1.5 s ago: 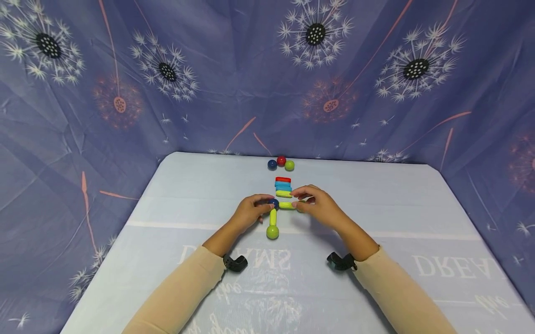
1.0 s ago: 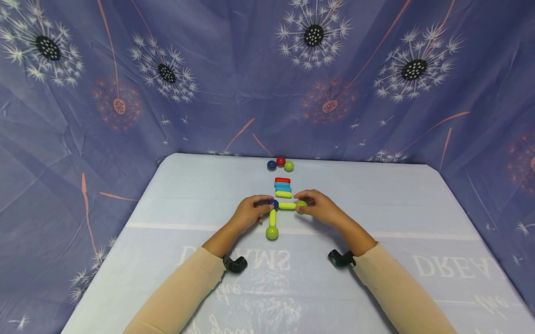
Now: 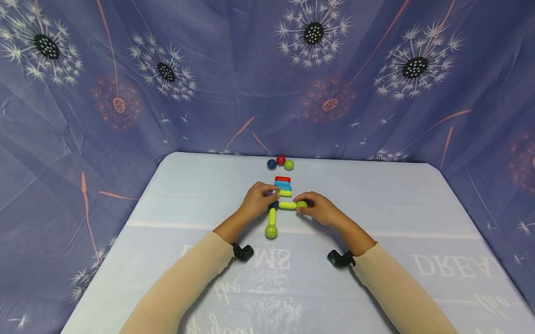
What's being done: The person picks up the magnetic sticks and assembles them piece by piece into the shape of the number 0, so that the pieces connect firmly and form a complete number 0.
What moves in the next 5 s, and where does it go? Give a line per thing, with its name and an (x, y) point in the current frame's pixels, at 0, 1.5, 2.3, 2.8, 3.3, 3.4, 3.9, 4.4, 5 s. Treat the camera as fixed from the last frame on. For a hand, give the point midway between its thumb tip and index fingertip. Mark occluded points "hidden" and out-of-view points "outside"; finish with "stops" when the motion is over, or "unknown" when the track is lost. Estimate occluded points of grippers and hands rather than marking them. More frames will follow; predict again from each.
lime green magnetic stick: (284, 193) (286, 196) (274, 183) (266, 187) (265, 202) (263, 207) (264, 230) (270, 234) (273, 236)
left hand: (280, 193) (284, 197) (273, 183) (266, 187) (265, 202) (265, 206) (266, 230) (272, 236) (273, 232)

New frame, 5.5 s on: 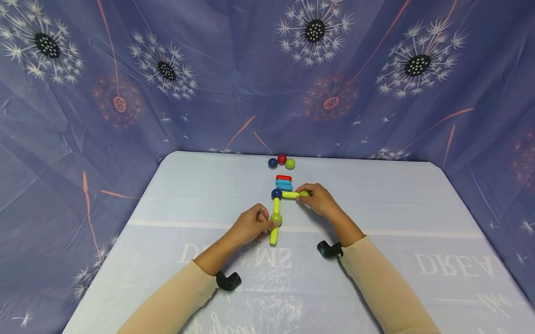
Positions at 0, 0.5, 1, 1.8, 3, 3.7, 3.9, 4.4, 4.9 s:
lime green magnetic ball: (290, 164) (290, 164) (290, 164) (290, 164) (292, 169) (290, 169) (290, 169) (287, 179) (281, 199)
right hand: (297, 196) (296, 194) (296, 180) (293, 164) (291, 169) (291, 168) (291, 168) (287, 180) (280, 200)

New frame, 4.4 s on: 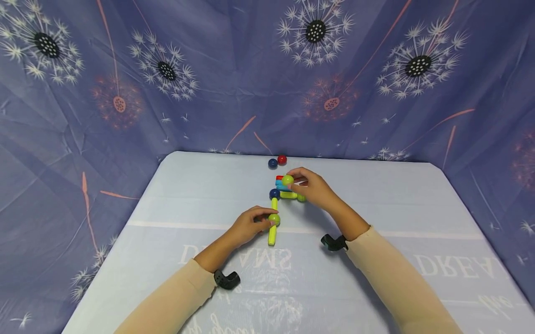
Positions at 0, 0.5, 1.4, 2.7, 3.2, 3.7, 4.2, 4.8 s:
lime green magnetic ball: (288, 180) (281, 200) (271, 242) (273, 250) stops
right hand: (288, 180) (280, 201) (270, 244) (272, 255) (278, 234) (294, 202) (293, 188) (288, 187)

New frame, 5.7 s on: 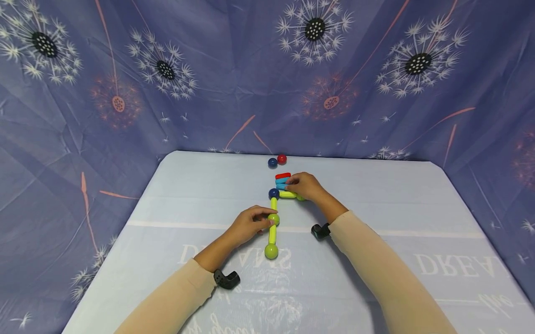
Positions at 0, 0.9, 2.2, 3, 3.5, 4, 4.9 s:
light blue magnetic stick: (283, 186) (288, 178) (290, 211) (286, 239) (285, 243) stops
left hand: (276, 219) (275, 218) (273, 214) (272, 212) (269, 210) (272, 229) (273, 246)
right hand: (286, 186) (291, 178) (295, 213) (290, 242) (288, 244) (287, 246) (287, 238)

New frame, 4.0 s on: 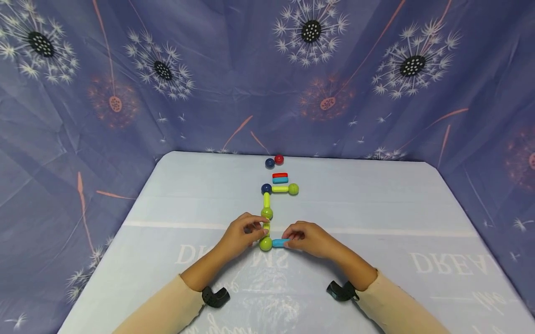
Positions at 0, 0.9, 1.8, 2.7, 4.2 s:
left hand: (269, 229) (270, 245) stops
right hand: (284, 245) (284, 238) (286, 191) (282, 168) (269, 164)

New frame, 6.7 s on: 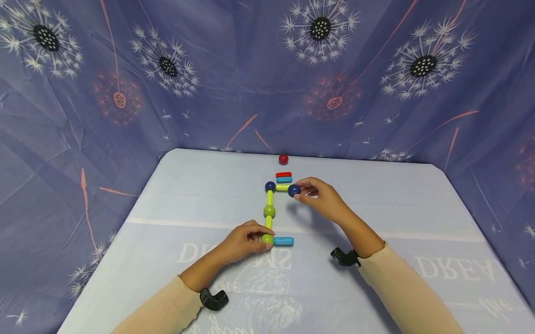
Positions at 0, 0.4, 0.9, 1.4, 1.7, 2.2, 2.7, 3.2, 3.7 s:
dark blue magnetic ball: (294, 190) (298, 207) (303, 233) (301, 239) stops
left hand: (272, 243) (272, 243) (271, 243) (271, 243) (272, 243) (272, 243) (269, 234) (263, 206) (271, 181)
right hand: (295, 191) (300, 209) (305, 235) (303, 241) stops

